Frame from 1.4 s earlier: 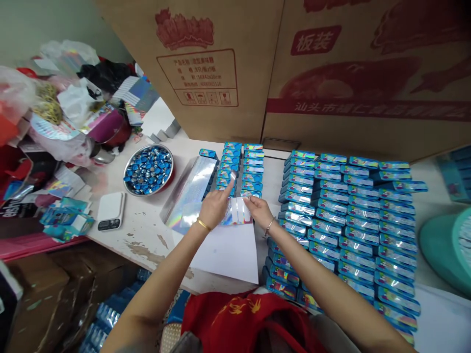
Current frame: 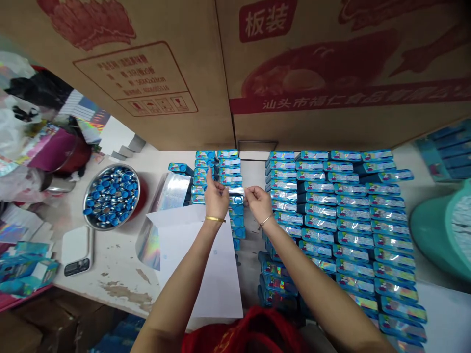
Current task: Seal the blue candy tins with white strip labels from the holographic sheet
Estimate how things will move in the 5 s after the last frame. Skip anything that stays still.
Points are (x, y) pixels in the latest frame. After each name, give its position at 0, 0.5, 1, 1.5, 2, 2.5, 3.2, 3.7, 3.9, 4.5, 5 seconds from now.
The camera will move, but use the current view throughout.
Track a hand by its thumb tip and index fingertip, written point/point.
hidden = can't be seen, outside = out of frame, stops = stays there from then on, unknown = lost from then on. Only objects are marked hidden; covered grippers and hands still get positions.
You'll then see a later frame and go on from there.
white-backed holographic label sheet: (199, 259) (199, 259) (199, 259) (199, 259) (199, 259) (199, 259) (185, 266) (180, 313) (184, 322) hidden outside
holographic strip label: (210, 172) (214, 170) (211, 171) (213, 180) (240, 199) (236, 199) (234, 202) stops
left hand: (227, 189)/(211, 167) (228, 188)/(214, 167) (228, 188)/(212, 169) (227, 184)/(216, 179) (231, 198)/(231, 200) (231, 199)/(223, 192) (200, 213)/(200, 195) (194, 266)/(196, 255) (194, 259)/(195, 241) outside (333, 278)/(334, 260)
right hand: (244, 188)/(245, 196) (245, 185)/(246, 193) (243, 189)/(244, 189) (253, 187)/(253, 182) (249, 196)/(249, 203) (246, 199)/(246, 196) (249, 219)/(248, 206) (228, 245)/(229, 232) (218, 260)/(222, 239) outside (354, 261)/(353, 270)

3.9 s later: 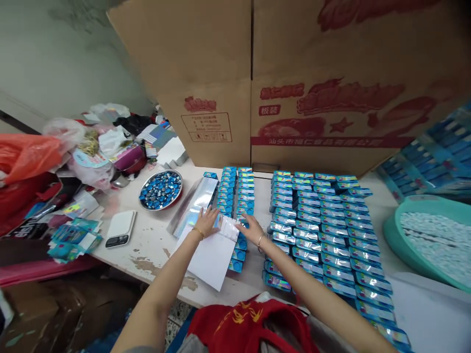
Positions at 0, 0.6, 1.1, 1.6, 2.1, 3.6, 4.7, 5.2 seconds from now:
white-backed holographic label sheet: (213, 250) (256, 287) (321, 264) (322, 250) (326, 252) (319, 233) stops
holographic strip label: hidden hidden hidden hidden (320, 213) (251, 201) stops
holographic strip label: hidden hidden hidden hidden (317, 196) (239, 187) (254, 207) (250, 209)
left hand: (218, 227)/(220, 216) (243, 226)/(244, 228) (303, 215)/(305, 210) (319, 226)/(319, 223) (306, 211)/(319, 197) (247, 200)/(238, 187) (248, 205)/(246, 207) (247, 207)/(241, 204)
right hand: (236, 224)/(239, 215) (258, 218)/(264, 227) (314, 208)/(316, 217) (321, 204)/(322, 211) (322, 204)/(322, 212) (258, 202)/(257, 205) (261, 204)/(261, 214) (259, 211)/(259, 208)

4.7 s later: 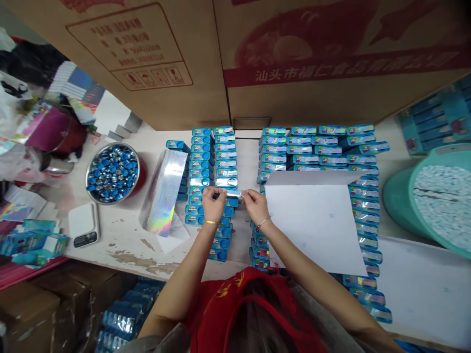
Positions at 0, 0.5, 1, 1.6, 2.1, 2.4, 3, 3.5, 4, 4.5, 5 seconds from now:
white-backed holographic label sheet: (313, 221) (313, 221) (313, 221) (313, 233) (299, 240) (305, 232) (305, 230) (310, 227) stops
holographic strip label: hidden hidden hidden hidden hidden hidden (309, 190) (238, 217) (231, 205) stops
holographic strip label: hidden hidden hidden hidden hidden (302, 191) (310, 181) (207, 198) (211, 190) (207, 186) (212, 204)
left hand: (225, 191)/(223, 194) (225, 191)/(217, 188) (225, 184)/(214, 176) (295, 191)/(294, 187) (289, 188)/(292, 185) (298, 213)/(299, 207) (296, 196)/(312, 182) (231, 211)/(210, 193) (224, 203)/(211, 187) (225, 200)/(207, 185) (218, 206)/(214, 206)
right hand: (241, 191)/(243, 202) (240, 193)/(240, 188) unknown

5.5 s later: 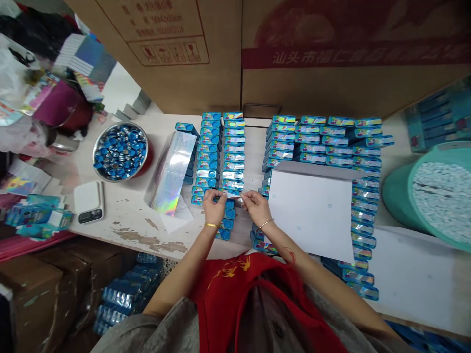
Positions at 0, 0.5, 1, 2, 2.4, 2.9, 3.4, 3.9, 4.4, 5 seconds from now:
white-backed holographic label sheet: (311, 210) (311, 210) (311, 210) (303, 217) (305, 223) (311, 227) (318, 224) stops
holographic strip label: (233, 197) (234, 194) (231, 193) hidden hidden hidden (235, 184) stops
holographic strip label: hidden hidden hidden hidden hidden (300, 186) (261, 205) (232, 207) (230, 195) (230, 194)
holographic strip label: hidden hidden hidden hidden (291, 181) (301, 169) (228, 182) (205, 192) (205, 187) (225, 206)
left hand: (225, 194)/(223, 196) (226, 194)/(225, 195) (225, 193)/(210, 183) (284, 177)/(289, 173) (290, 201)/(294, 196) (290, 184)/(306, 173) (255, 204)/(229, 181) (224, 206)/(208, 189) (221, 203)/(204, 187) (222, 209)/(220, 210)
right hand: (240, 194)/(243, 200) (242, 195)/(240, 197) (236, 200)/(235, 205) (295, 172)/(292, 179) (299, 173)/(297, 177) (305, 176)/(303, 182) (285, 203)/(276, 196) (241, 207)/(242, 216) (237, 205)/(236, 204) (252, 207)/(244, 206)

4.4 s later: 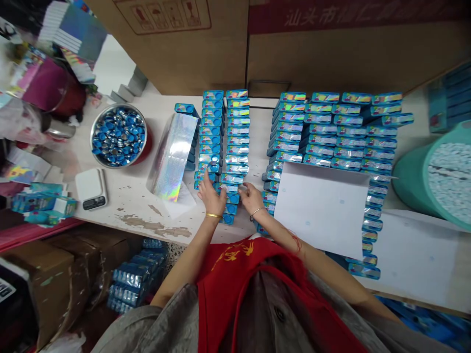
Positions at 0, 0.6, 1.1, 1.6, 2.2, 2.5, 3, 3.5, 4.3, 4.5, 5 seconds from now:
white-backed holographic label sheet: (321, 209) (321, 209) (321, 209) (321, 209) (321, 209) (321, 209) (315, 206) (313, 207) (317, 208) (323, 199) (329, 201)
holographic strip label: (207, 172) (228, 189) (233, 197) (234, 198) (229, 187) stops
holographic strip label: hidden hidden hidden hidden hidden hidden hidden hidden hidden (306, 165) (245, 218)
holographic strip label: hidden hidden hidden hidden hidden hidden hidden hidden (304, 153) (292, 153) (218, 196)
left hand: (224, 188)/(206, 171) (225, 192)/(223, 193) (224, 197)/(223, 199) (226, 197)/(225, 198) (226, 198)/(203, 185) (241, 169)/(239, 165) (292, 162)/(291, 157) (291, 165)/(295, 161) (290, 170)/(308, 150) (290, 178)/(294, 151) (236, 216)/(219, 195)
right hand: (240, 190)/(238, 189) (255, 190)/(248, 190) (240, 197)/(244, 202) (241, 198)/(244, 201) (230, 211)/(229, 204) (284, 163)/(280, 155) (312, 167)/(314, 158) (303, 157)/(299, 163) (308, 155)/(303, 160) (315, 151)/(310, 154) (255, 218)/(255, 223)

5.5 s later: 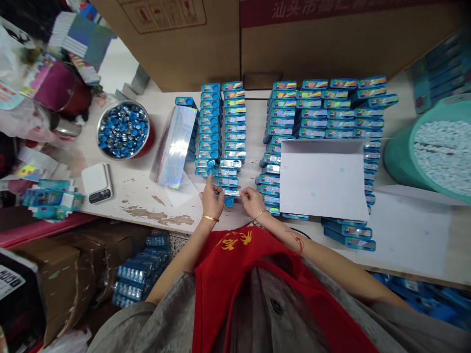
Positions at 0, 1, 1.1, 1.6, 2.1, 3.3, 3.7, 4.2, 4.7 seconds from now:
long row of blue candy tins: (233, 157) (233, 157) (233, 157) (233, 157) (233, 157) (246, 177) stops
holographic strip label: (211, 174) (219, 199) (234, 205) (229, 203) (226, 203) hidden hidden hidden hidden
left hand: (222, 192)/(211, 173) (220, 200)/(218, 203) (222, 204)/(220, 206) (220, 202)/(220, 204) (221, 201)/(204, 192) (249, 211)/(255, 179) (227, 125)/(220, 117) unknown
right hand: (240, 193)/(242, 197) (249, 191)/(242, 198) (245, 197)/(240, 204) (236, 203)/(237, 207) (235, 204)/(233, 202) (233, 152)/(237, 135) (221, 98)/(223, 83) (219, 99)/(219, 86) (221, 95)/(223, 78)

